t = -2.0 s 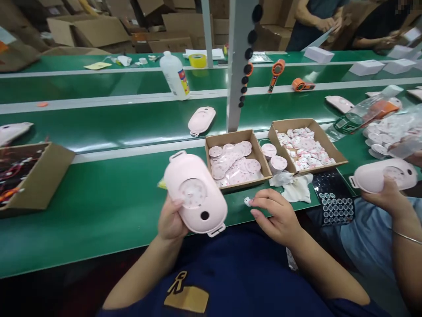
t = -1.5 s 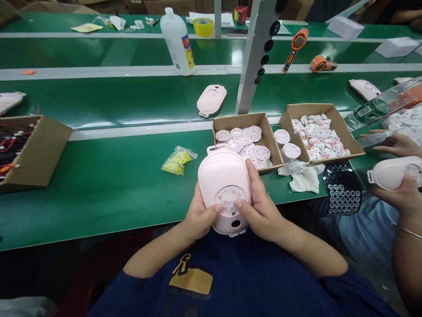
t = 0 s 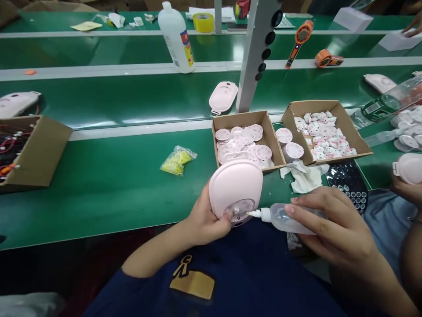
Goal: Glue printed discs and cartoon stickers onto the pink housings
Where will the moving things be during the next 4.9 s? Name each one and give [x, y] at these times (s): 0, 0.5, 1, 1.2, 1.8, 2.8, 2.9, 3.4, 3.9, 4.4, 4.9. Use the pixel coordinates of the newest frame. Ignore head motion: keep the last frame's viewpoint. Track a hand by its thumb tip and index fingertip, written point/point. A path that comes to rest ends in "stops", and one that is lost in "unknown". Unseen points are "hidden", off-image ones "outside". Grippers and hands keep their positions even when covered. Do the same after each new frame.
pink plastic housing: [235, 190] [239, 193] [237, 194] [237, 194] [237, 196] [185, 168] [183, 169] [188, 166] [197, 161] [197, 172] [234, 186]
small clear glue bottle: [290, 217] [287, 220] [290, 224] [290, 224] [289, 226] [298, 186] [296, 186] [286, 177] [280, 175] stops
left hand: [232, 216]/[227, 177] [230, 223]/[227, 180] [230, 225]/[227, 181] [230, 223]/[225, 182] [232, 221]/[225, 180] [191, 182]/[179, 161] [188, 181]/[178, 161] [195, 177]/[184, 161] [204, 174]/[178, 136] [207, 179]/[193, 155] [233, 193]/[223, 162]
right hand: [297, 219]/[285, 210] [297, 220]/[280, 215] [303, 224]/[285, 216] [302, 226]/[287, 218] [300, 227]/[286, 220] [294, 194]/[297, 177] [292, 193]/[294, 177] [286, 185]/[287, 172] [327, 158]/[323, 150] [302, 129]/[303, 132] [251, 200]/[238, 195]

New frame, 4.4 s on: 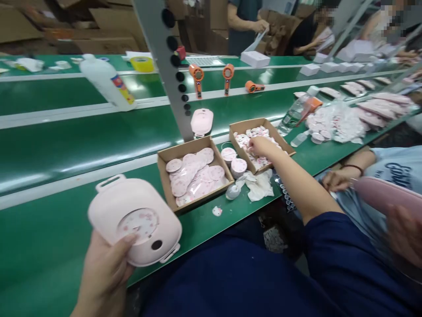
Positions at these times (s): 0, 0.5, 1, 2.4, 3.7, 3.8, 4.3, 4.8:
pink plastic housing: [134, 221] [177, 224] [166, 236] [167, 234] [98, 137] stops
white cartoon cat sticker: hidden [175, 230] [172, 235] [171, 247] [100, 139] stops
left hand: [151, 224]/[133, 202] [176, 232]/[169, 199] [160, 247]/[163, 209] [167, 258]/[161, 213] [52, 135]/[46, 134] unknown
right hand: [246, 145]/[249, 147] [188, 237]/[168, 238] [184, 255]/[168, 249] [181, 247]/[188, 192] unknown

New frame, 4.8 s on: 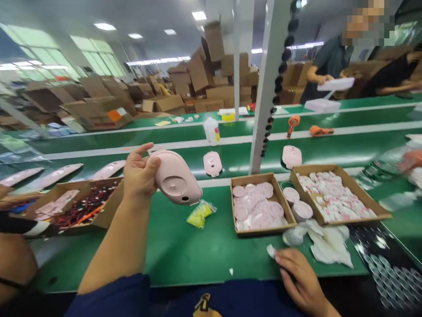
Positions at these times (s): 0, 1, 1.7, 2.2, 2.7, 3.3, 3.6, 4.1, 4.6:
pink plastic housing: [175, 177] [209, 222] [228, 225] [239, 237] [246, 248] [226, 239] [240, 247] [222, 243] [238, 248]
small clear glue bottle: [294, 235] [294, 235] [294, 235] [294, 235] [294, 235] [294, 235] [294, 235] [294, 235] [310, 253]
round pink printed disc: hidden hidden [252, 197] [231, 236] [239, 246] [224, 240] [235, 249] [222, 243] [237, 254]
left hand: [163, 159]/[153, 148] [196, 214]/[201, 206] [211, 220]/[214, 205] [222, 235]/[225, 210] [237, 252]/[233, 217] [221, 244]/[215, 219] [228, 254]/[226, 219] [218, 243]/[213, 218] [232, 249]/[225, 215]
right hand: [284, 271]/[274, 263] [251, 216]/[245, 218] [254, 209]/[251, 212] [232, 260]/[226, 239] [239, 250]/[237, 246] [262, 280]/[251, 274] [248, 279]/[237, 263] [284, 274]/[274, 268] [297, 256]/[303, 239]

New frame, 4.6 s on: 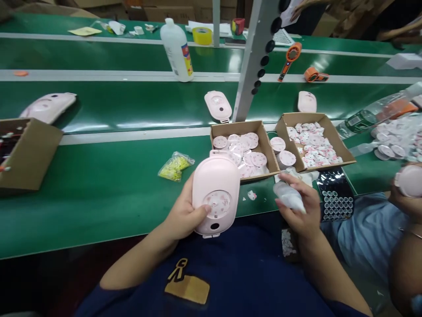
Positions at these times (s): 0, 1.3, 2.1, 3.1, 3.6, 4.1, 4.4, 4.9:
pink plastic housing: [216, 195] [217, 206] [221, 205] [194, 182] [195, 185] [196, 188] stops
small clear glue bottle: [288, 195] [265, 224] [265, 226] [269, 185] stops
round pink printed disc: [216, 204] [214, 226] [219, 222] [195, 188] [196, 191] [197, 193] stops
left hand: [212, 201]/[202, 168] [210, 225]/[209, 175] [212, 222]/[208, 175] [198, 185]/[187, 159] unknown
right hand: [275, 199]/[285, 185] [274, 226]/[259, 218] [273, 228]/[260, 220] [266, 193]/[267, 179] [339, 153]/[328, 149] [313, 152]/[313, 149] [321, 146]/[318, 140] [322, 145]/[319, 138]

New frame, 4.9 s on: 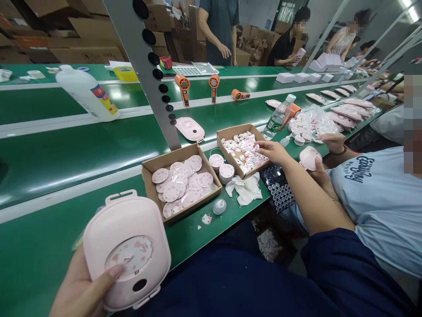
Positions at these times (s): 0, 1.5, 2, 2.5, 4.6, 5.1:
pink plastic housing: [127, 252] [147, 258] [148, 260] [150, 260] [83, 156] [97, 154]
round pink printed disc: [129, 257] [148, 260] [149, 264] [151, 266] [81, 152] [96, 150]
white cartoon cat sticker: [257, 147] [151, 261] [154, 263] [159, 265] [81, 152] [96, 150]
left hand: [128, 258]/[111, 226] [145, 269]/[140, 217] [147, 270]/[143, 216] [149, 273]/[142, 219] [91, 144]/[90, 143] [16, 173]/outside
right hand: [256, 151]/[253, 145] [168, 268]/[155, 268] [168, 269]/[156, 268] [171, 275]/[158, 273] [205, 260]/[190, 267] [228, 245]/[218, 248]

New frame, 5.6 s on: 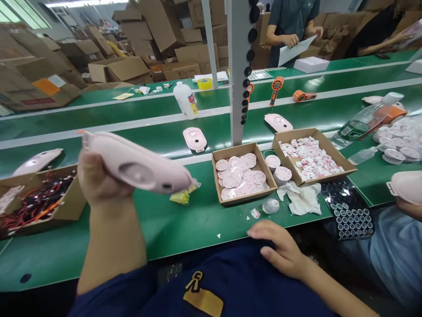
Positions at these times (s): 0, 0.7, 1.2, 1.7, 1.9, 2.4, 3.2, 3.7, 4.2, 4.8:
pink plastic housing: [137, 165] [174, 183] [141, 176] [148, 176] [150, 175] [154, 175] [153, 175] [155, 175] stops
left hand: [95, 151]/[104, 142] [167, 181]/[175, 174] [131, 178]/[138, 165] unknown
right hand: [261, 254]/[249, 235] [253, 206]/[239, 189] [235, 190]/[224, 182] [239, 180]/[232, 182] [243, 175]/[234, 171] [244, 166]/[235, 161] [236, 164]/[226, 161] [223, 166]/[219, 165] [221, 164]/[220, 166] [228, 171]/[222, 165]

